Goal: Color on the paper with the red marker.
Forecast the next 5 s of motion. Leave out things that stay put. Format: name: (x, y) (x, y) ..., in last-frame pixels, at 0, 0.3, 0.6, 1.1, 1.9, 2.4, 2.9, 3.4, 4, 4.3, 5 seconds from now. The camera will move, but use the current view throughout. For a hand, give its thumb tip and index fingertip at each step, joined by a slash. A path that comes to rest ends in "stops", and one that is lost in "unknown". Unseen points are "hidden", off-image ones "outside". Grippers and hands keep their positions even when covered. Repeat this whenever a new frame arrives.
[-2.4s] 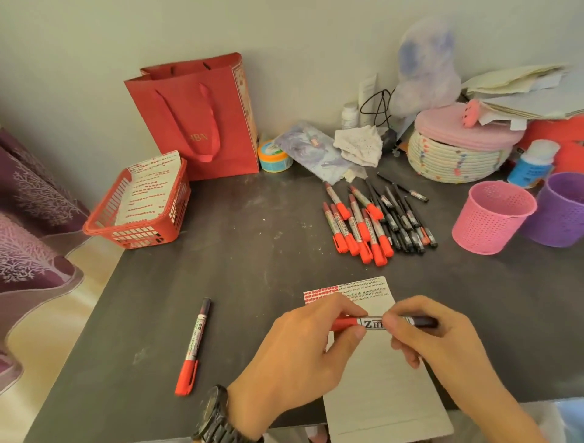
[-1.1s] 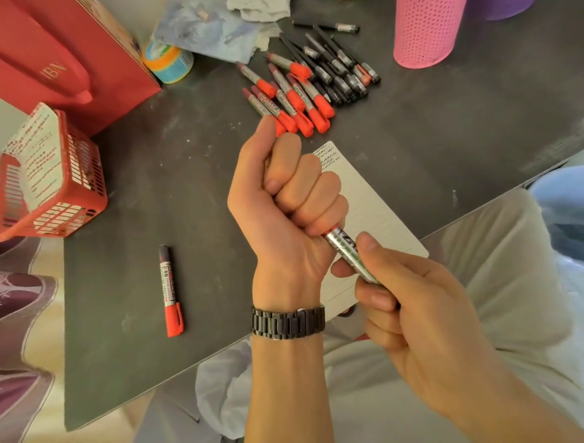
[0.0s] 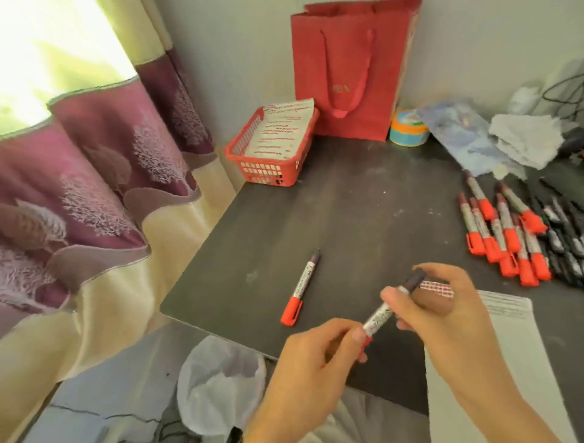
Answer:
red marker: (385, 312) (324, 283) (317, 286) stops
red marker: (471, 224) (471, 224) (471, 224) (471, 224) (471, 224) (471, 224) (458, 222) (433, 239) (540, 324) (526, 342) (534, 268)
red marker cap: (475, 244) (475, 244) (475, 244) (475, 244) (475, 244) (475, 244) (456, 245) (407, 255) (478, 329) (446, 310) (384, 274)
left hand: (366, 332)/(372, 335) (292, 327)/(284, 293) (293, 329)/(286, 298) (292, 325)/(288, 301) (294, 339)/(289, 308) (445, 266)/(452, 242) (478, 251)/(465, 228) (419, 245)/(439, 242) (515, 327)/(484, 342) (486, 324)/(455, 360) (374, 257)/(385, 303)
right hand: (384, 297)/(410, 274) (321, 261)/(334, 249) (310, 262)/(323, 247) (312, 260)/(322, 243) (369, 266)/(366, 257) (539, 344)/(545, 320) (544, 335)/(545, 317) (554, 324)/(558, 308) (556, 313)/(538, 311) (541, 283)/(565, 342) (569, 226)/(529, 256)

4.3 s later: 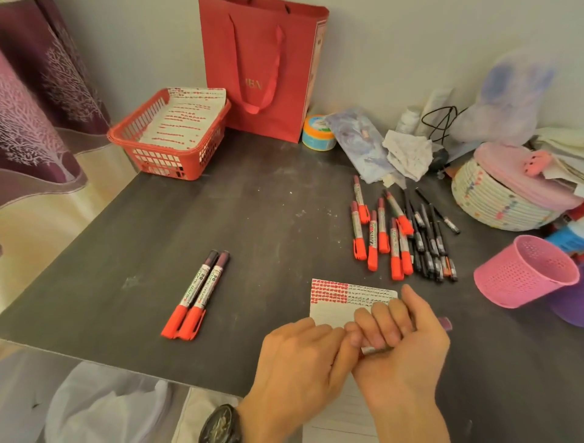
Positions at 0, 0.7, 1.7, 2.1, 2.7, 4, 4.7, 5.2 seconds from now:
red marker: (383, 336) (399, 269) (368, 294) (366, 294) (365, 295) (374, 282) (359, 286) (339, 291)
red marker cap: (324, 311) (272, 277) (295, 284) (293, 283) (294, 284) (295, 283) (301, 289) (300, 293)
left hand: (351, 324)/(327, 358) (259, 261)/(271, 307) (319, 317)/(302, 290) (319, 316)/(300, 289) (318, 317)/(300, 289) (308, 288)/(305, 292) (317, 301)/(309, 284) (314, 300)/(313, 281)
right hand: (398, 284)/(408, 335) (423, 234)/(393, 260) (340, 278)/(343, 296) (338, 280)/(340, 294) (337, 281)/(341, 297) (359, 265)/(351, 263) (352, 274)/(351, 283) (342, 275)/(336, 289)

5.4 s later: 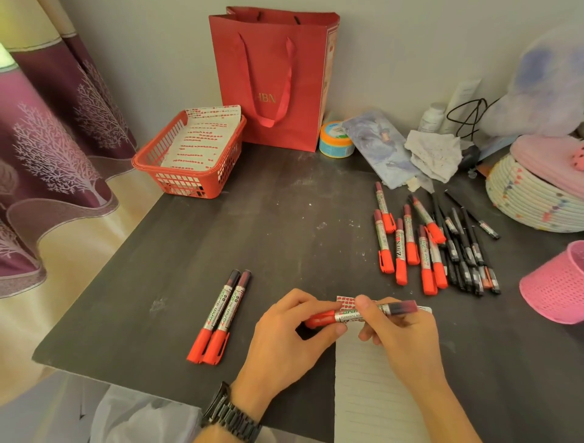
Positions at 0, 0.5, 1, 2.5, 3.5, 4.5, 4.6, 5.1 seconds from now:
red marker: (361, 314) (359, 313) (356, 317) outside (312, 349) (243, 318) stops
red marker cap: (321, 320) (320, 318) (318, 320) outside (283, 377) (230, 351) stops
left hand: (345, 324)/(341, 299) (340, 322)/(338, 297) (337, 325)/(337, 301) (425, 324)/(409, 391) (286, 392)/(297, 360) (198, 372)/(203, 337) (192, 370)/(204, 338) (201, 368)/(209, 340)
right hand: (365, 298)/(357, 307) (375, 294)/(375, 299) (371, 310)/(365, 311) outside (330, 320)/(337, 303) (239, 290)/(256, 266) (238, 288)/(254, 267) (250, 285)/(251, 271)

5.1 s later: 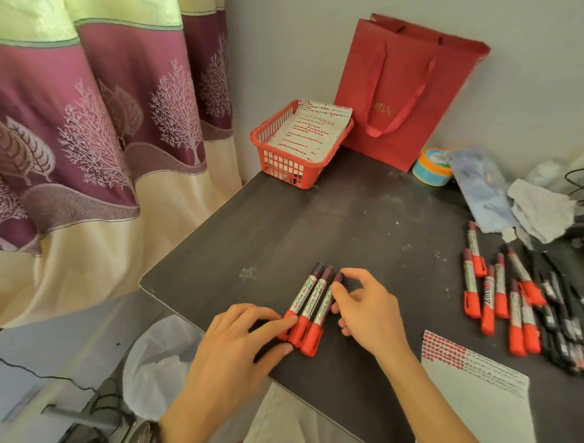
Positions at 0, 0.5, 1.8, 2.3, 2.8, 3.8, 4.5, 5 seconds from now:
red marker: (470, 283) (470, 283) (470, 283) (470, 283) (470, 283) (458, 291) (532, 435) outside
red marker cap: (472, 305) (472, 305) (472, 305) (472, 305) (472, 305) (442, 315) (485, 424) (455, 379)
left hand: (288, 345)/(294, 321) (285, 344)/(297, 320) (296, 339)/(308, 315) (299, 347)/(312, 311) (442, 315)/(451, 287) (451, 305)/(458, 300) (501, 398)/outside (496, 432)/outside
right hand: (335, 283)/(337, 270) (338, 280)/(342, 267) (341, 279)/(345, 267) (346, 283)/(353, 267) (536, 422)/(557, 391) (561, 428)/(563, 396) (579, 419)/(560, 418) (574, 420)/outside

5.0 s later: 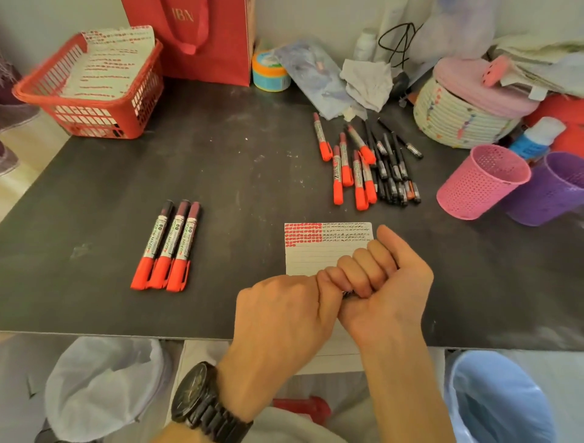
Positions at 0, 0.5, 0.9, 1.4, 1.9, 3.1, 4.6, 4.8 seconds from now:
red marker: (349, 292) (381, 203) (349, 206) (341, 221) (340, 222) (352, 217) (339, 230) (335, 232)
red marker cap: (296, 248) (271, 228) (274, 226) (275, 226) (276, 227) (275, 229) (291, 235) (296, 237)
left hand: (321, 272)/(300, 312) (304, 236)/(290, 233) (300, 249)/(285, 230) (302, 249)/(287, 225) (301, 249)/(288, 223) (301, 251)/(291, 223) (308, 241)/(307, 224) (312, 240)/(313, 223)
right hand: (372, 232)/(391, 277) (428, 177)/(367, 192) (324, 190)/(331, 211) (322, 215)/(328, 231) (320, 216)/(327, 232) (333, 208)/(343, 225) (347, 213)/(340, 228) (337, 211)/(334, 227)

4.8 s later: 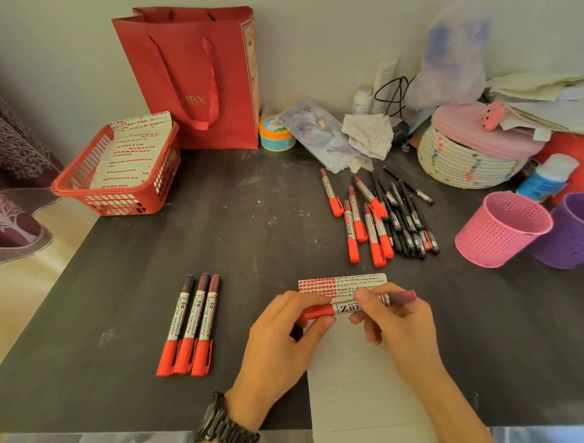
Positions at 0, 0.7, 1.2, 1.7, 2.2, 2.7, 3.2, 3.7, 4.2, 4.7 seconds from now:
red marker: (356, 305) (361, 319) (330, 373) (336, 403) (319, 367) (256, 311) (228, 319) (228, 316) (225, 322) hidden
red marker cap: (317, 312) (323, 302) (316, 356) (302, 355) (289, 353) (238, 352) (226, 352) (224, 348) (221, 354) hidden
left hand: (333, 316)/(331, 295) (348, 318)/(356, 270) (290, 272)/(288, 317) (303, 298)/(289, 352) (271, 334)/(291, 337) (237, 367)/(236, 345) (194, 382)/(184, 347) (192, 381)/(190, 346) (188, 383)/(190, 348) (246, 283)/(258, 264)
right hand: (355, 285)/(354, 298) (385, 326)/(362, 325) (344, 381)/(322, 395) (356, 404)/(337, 433) (341, 378)/(324, 367) (267, 291)/(272, 259) (223, 300)/(225, 267) (225, 295)/(233, 265) (223, 295)/(234, 268) (383, 297)/(376, 281)

